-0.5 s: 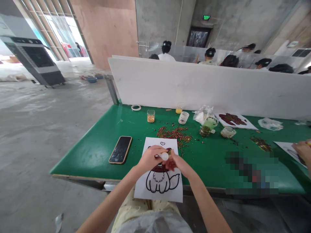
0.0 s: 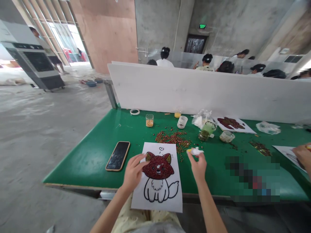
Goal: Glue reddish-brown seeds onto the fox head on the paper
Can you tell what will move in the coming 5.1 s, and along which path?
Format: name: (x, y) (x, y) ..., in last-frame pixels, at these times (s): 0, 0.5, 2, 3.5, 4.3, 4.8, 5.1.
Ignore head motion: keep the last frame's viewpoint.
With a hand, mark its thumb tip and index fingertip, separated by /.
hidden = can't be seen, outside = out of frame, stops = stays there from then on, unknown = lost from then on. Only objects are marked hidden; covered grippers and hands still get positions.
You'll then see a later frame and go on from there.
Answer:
left hand: (139, 167)/(148, 164) (125, 170)/(129, 173) (166, 175)/(166, 179) (130, 168)/(131, 164) (154, 165)/(154, 155) (159, 169)/(157, 157) (160, 179)/(157, 164)
right hand: (187, 153)/(189, 150) (194, 152)/(200, 150) (160, 183)/(157, 182) (196, 174)/(193, 173) (174, 178)/(171, 175) (168, 179)/(164, 175) (162, 185)/(160, 184)

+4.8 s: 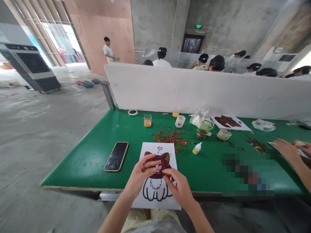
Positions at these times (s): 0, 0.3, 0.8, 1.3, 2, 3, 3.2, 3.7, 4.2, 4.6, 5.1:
left hand: (158, 168)/(155, 156) (159, 177)/(156, 163) (164, 180)/(163, 168) (216, 209)/(217, 174) (195, 183)/(197, 167) (184, 175)/(188, 169) (188, 177)/(189, 168) (192, 177)/(194, 167) (190, 177)/(193, 166) (182, 179)/(191, 169) (181, 176)/(181, 181)
right hand: (166, 177)/(162, 174) (160, 183)/(159, 183) (160, 182)/(160, 181) (209, 177)/(203, 175) (185, 172)/(180, 170) (182, 175)/(178, 173) (185, 172)/(182, 173) (190, 174)/(184, 167) (188, 172)/(183, 164) (186, 173)/(181, 164) (179, 179)/(177, 180)

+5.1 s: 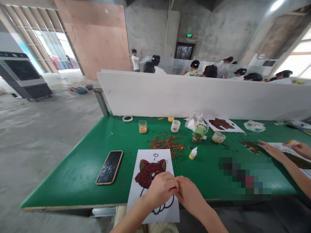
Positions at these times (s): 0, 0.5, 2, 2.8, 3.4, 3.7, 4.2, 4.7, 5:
left hand: (178, 186)/(179, 191) (178, 185)/(179, 188) (186, 190)/(190, 181) (180, 177)/(182, 186) (140, 170)/(134, 175) (121, 172)/(122, 169) (107, 170)/(103, 180) unknown
right hand: (176, 189)/(174, 190) (179, 187)/(178, 188) (181, 185)/(179, 184) (172, 187)/(174, 191) (183, 181)/(180, 180) (188, 176)/(184, 176) (184, 175)/(181, 175) (182, 175)/(180, 175) (181, 168)/(178, 169)

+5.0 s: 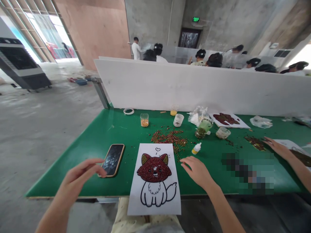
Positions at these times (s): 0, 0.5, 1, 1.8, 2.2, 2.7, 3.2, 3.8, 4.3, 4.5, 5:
left hand: (102, 165)/(106, 163) (124, 171)/(125, 169) (124, 172)/(126, 170) (125, 172)/(127, 170) (124, 172)/(127, 171) (124, 172)/(127, 171) (125, 172)/(127, 171) (125, 172)/(127, 171) (122, 174)/(124, 169) (121, 174)/(122, 169) (120, 173)/(121, 168)
right hand: (183, 163)/(181, 163) (170, 137)/(169, 139) (167, 137)/(167, 139) (161, 162)/(161, 165) (160, 165)/(160, 168) (162, 163)/(162, 165) (162, 164)/(161, 167) (162, 163)/(161, 166) (182, 155)/(183, 161) (185, 154)/(183, 157) (179, 145)/(179, 148)

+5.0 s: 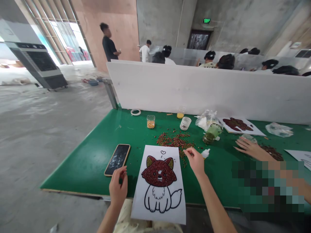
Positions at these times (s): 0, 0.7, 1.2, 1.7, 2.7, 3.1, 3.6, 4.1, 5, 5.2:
left hand: (125, 173)/(126, 168) (124, 174)/(126, 169) (124, 174)/(127, 169) (125, 175)/(128, 169) (125, 175)/(128, 170) (125, 175)/(129, 170) (125, 175)/(129, 171) (126, 175)/(130, 173) stops
right hand: (185, 149)/(185, 152) (180, 138)/(179, 140) (177, 140)/(177, 142) (163, 171)/(162, 173) (162, 170)/(162, 172) (162, 170)/(162, 173) (180, 161)/(180, 165) (187, 166)/(192, 171) (182, 134)/(181, 135) (181, 133)/(180, 135)

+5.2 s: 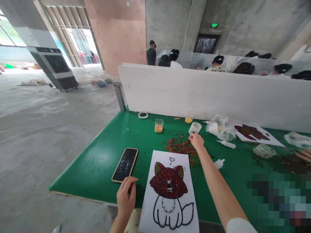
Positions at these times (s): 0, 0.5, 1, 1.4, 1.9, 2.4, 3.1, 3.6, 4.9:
right hand: (190, 138)/(189, 140) (189, 139)/(188, 139) (174, 178)/(174, 181) (172, 179)/(172, 183) (174, 178)/(173, 179) (175, 178)/(175, 180) (187, 177)/(184, 175) (180, 179)/(176, 180) (176, 180)/(173, 182)

